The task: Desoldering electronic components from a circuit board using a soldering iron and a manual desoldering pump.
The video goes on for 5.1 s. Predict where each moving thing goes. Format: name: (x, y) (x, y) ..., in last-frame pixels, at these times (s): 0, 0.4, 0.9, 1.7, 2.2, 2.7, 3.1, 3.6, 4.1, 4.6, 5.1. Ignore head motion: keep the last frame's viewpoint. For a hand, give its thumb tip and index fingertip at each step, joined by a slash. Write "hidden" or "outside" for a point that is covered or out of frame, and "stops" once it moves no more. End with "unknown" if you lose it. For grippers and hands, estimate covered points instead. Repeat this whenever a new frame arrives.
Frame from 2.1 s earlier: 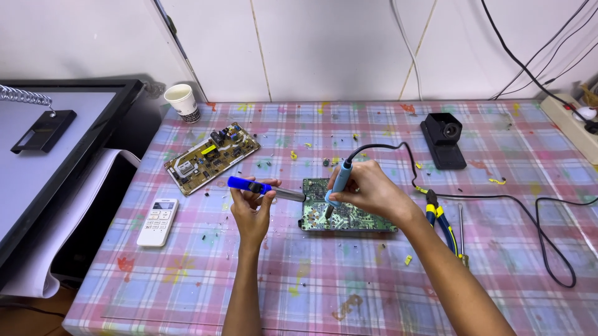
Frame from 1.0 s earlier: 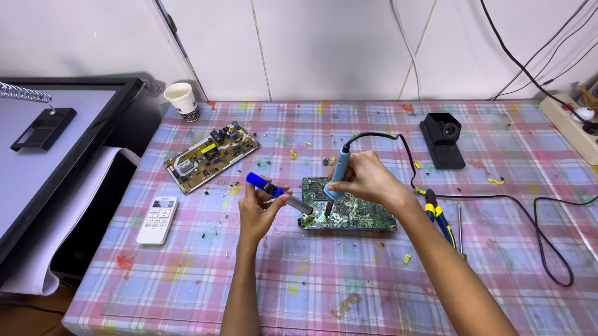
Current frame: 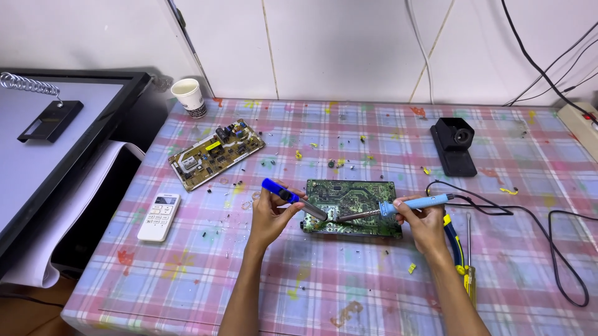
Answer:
light blue soldering iron: (392, 207) (408, 204) (412, 202) stops
blue and silver desoldering pump: (295, 200) (296, 201) (253, 186) (254, 193) (238, 185) (247, 202) (243, 205) (238, 194) (258, 189) (247, 205) (244, 206)
left hand: (302, 202)/(286, 189) (303, 204)/(288, 191) (241, 178)/(237, 174) (242, 178)/(260, 176) (245, 180)/(230, 176) (236, 214)/(258, 212) (232, 195)/(230, 192) (247, 189)/(233, 184) (263, 185)/(263, 175) (217, 207)/(250, 213) (221, 195)/(240, 191)
right hand: (395, 202)/(396, 200) (413, 197)/(414, 196) (416, 196)/(418, 194) stops

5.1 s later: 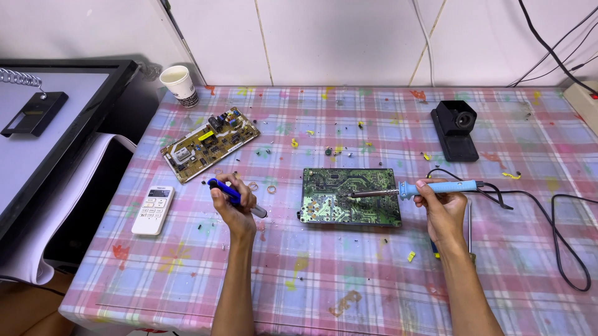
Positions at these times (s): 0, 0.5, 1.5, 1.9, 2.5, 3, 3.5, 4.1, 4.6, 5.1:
light blue soldering iron: (412, 189) (412, 190) (396, 196) (392, 197) (357, 183) (338, 171) (342, 174) (389, 193) (415, 188) (407, 191)
blue and silver desoldering pump: (237, 198) (241, 196) (254, 185) (259, 182) (257, 180) (278, 193) (273, 192) (287, 193) (305, 201) (254, 185)
left hand: (213, 188)/(233, 183) (216, 191)/(251, 199) (259, 176)/(241, 160) (269, 179)/(253, 174) (264, 178)/(247, 170) (285, 194)/(272, 181) (282, 196)/(267, 182) (295, 198)/(281, 184) (320, 208)/(309, 196) (231, 171)/(240, 166)
right hand: (416, 182)/(419, 180) (416, 182)/(419, 181) (399, 188)/(401, 188) (395, 190)/(397, 189) (355, 183)/(356, 176) (331, 176)/(334, 168) (338, 178)/(338, 169) (391, 188)/(392, 185) (421, 178)/(422, 180) (412, 183)/(414, 183)

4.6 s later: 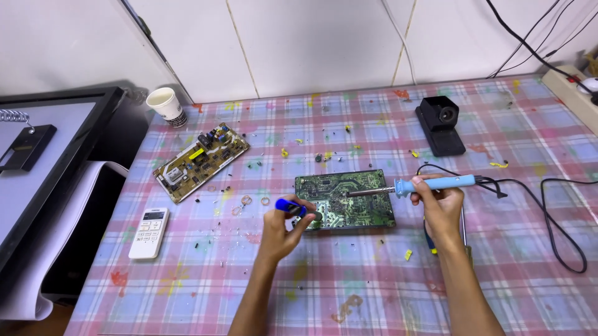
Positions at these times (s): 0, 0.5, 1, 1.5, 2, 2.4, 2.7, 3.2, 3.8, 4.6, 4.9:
light blue soldering iron: (408, 187) (401, 190) (401, 190) (394, 192) (388, 195) (385, 197) (383, 198) (338, 174) (330, 177) stops
blue and silver desoldering pump: (300, 210) (250, 198) (248, 202) (245, 209) (229, 206) (234, 198) (247, 195) (241, 194) (241, 191) (243, 188) (248, 190)
left hand: (315, 215)/(304, 205) (226, 187)/(234, 181) (229, 190)/(240, 181) (257, 215)/(253, 218) (229, 205)/(218, 209) (241, 194)/(232, 184) (249, 188)/(245, 186) (241, 184)/(238, 185) (239, 184)/(233, 183) (242, 184)/(233, 181) (247, 186)/(238, 178)
right hand: (413, 176)/(414, 178) (405, 182)/(407, 181) (404, 182)/(407, 182) (398, 184)/(399, 184) (392, 186)/(394, 186) (387, 188)/(389, 188) (385, 191)/(387, 191) (333, 174)/(334, 169) (325, 185)/(326, 174) (327, 189)/(325, 178) (324, 190)/(324, 177)

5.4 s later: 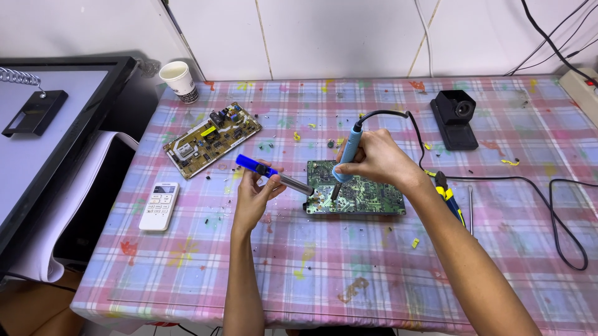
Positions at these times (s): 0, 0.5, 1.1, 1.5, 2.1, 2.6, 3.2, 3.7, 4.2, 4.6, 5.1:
light blue soldering iron: (344, 165) (346, 165) (350, 163) (373, 164) (416, 172) (423, 169) (415, 170) (410, 172) (408, 173) (396, 182) (394, 181)
blue and silver desoldering pump: (275, 175) (283, 179) (288, 182) (292, 183) (308, 188) (306, 171) (247, 186) (250, 189) (252, 188) (262, 173) (269, 169)
left hand: (276, 174)/(269, 166) (286, 181)/(279, 170) (293, 186)/(285, 175) (297, 188)/(290, 177) (317, 195)/(309, 180) (315, 175)/(305, 168) (207, 184)/(242, 193) (235, 179)/(233, 174) (243, 178)/(229, 181) (272, 168)/(253, 155) (278, 171)/(262, 158)
right hand: (339, 171)/(341, 158) (342, 174)/(342, 162) (344, 170)/(346, 160) (370, 163)/(370, 159) (420, 165)/(421, 164) (426, 161)/(429, 163) (418, 163)/(422, 163) (412, 166)/(415, 165) (410, 167)/(414, 166) (397, 172)/(399, 173) (396, 172)/(397, 174)

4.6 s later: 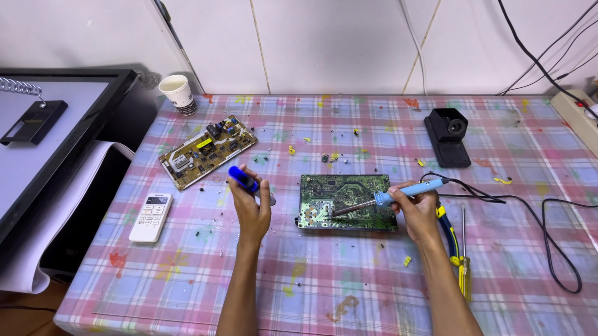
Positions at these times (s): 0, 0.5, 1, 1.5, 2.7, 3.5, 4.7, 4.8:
light blue soldering iron: (388, 197) (385, 196) (373, 189) (338, 174) (337, 177) (345, 173) (381, 195) (380, 196)
blue and silver desoldering pump: (252, 186) (259, 182) (259, 183) (250, 180) (245, 179) (242, 179) (255, 182) (255, 182)
left hand: (263, 181)/(244, 168) (268, 184)/(253, 172) (264, 182)/(247, 171) (253, 178)/(236, 169) (246, 177)/(229, 170) (244, 176)/(225, 168) (260, 180)/(242, 169) (260, 181)/(241, 170)
right hand: (388, 187)/(390, 188) (387, 188)/(388, 189) (372, 185)/(376, 185) (329, 174)/(337, 170) (329, 183)/(331, 173) (340, 174)/(345, 172) (382, 188)/(383, 188) (383, 187)/(383, 188)

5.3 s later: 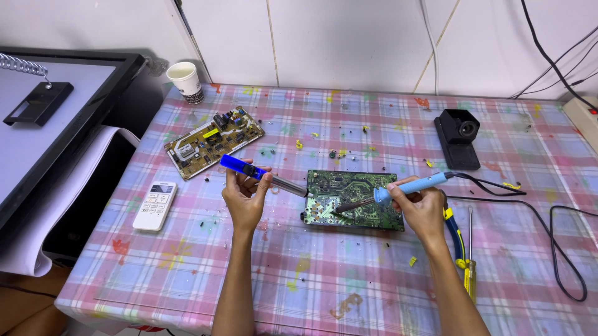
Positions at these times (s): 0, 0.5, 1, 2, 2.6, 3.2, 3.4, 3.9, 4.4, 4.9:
light blue soldering iron: (388, 192) (352, 181) (342, 179) (341, 173) (341, 174) (347, 173) (366, 173) (395, 199) (394, 200) (409, 197)
blue and silver desoldering pump: (264, 175) (263, 176) (253, 173) (262, 175) (267, 177) (271, 179) (268, 179) (290, 187) (295, 190) (301, 192)
left hand: (269, 174)/(251, 162) (267, 173)/(249, 162) (257, 170)/(237, 161) (264, 172)/(245, 161) (271, 175)/(254, 164) (274, 176)/(257, 166) (273, 176)/(255, 165) (295, 188)/(281, 173) (300, 191)/(288, 177) (308, 196)/(296, 182)
right hand: (390, 186)/(391, 186) (348, 184)/(348, 176) (333, 186)/(338, 177) (330, 182)/(347, 184) (331, 179)/(347, 179) (337, 176)/(345, 172) (357, 177)/(360, 171) (395, 193)/(394, 193) (396, 194)/(396, 196) (413, 191)/(412, 193)

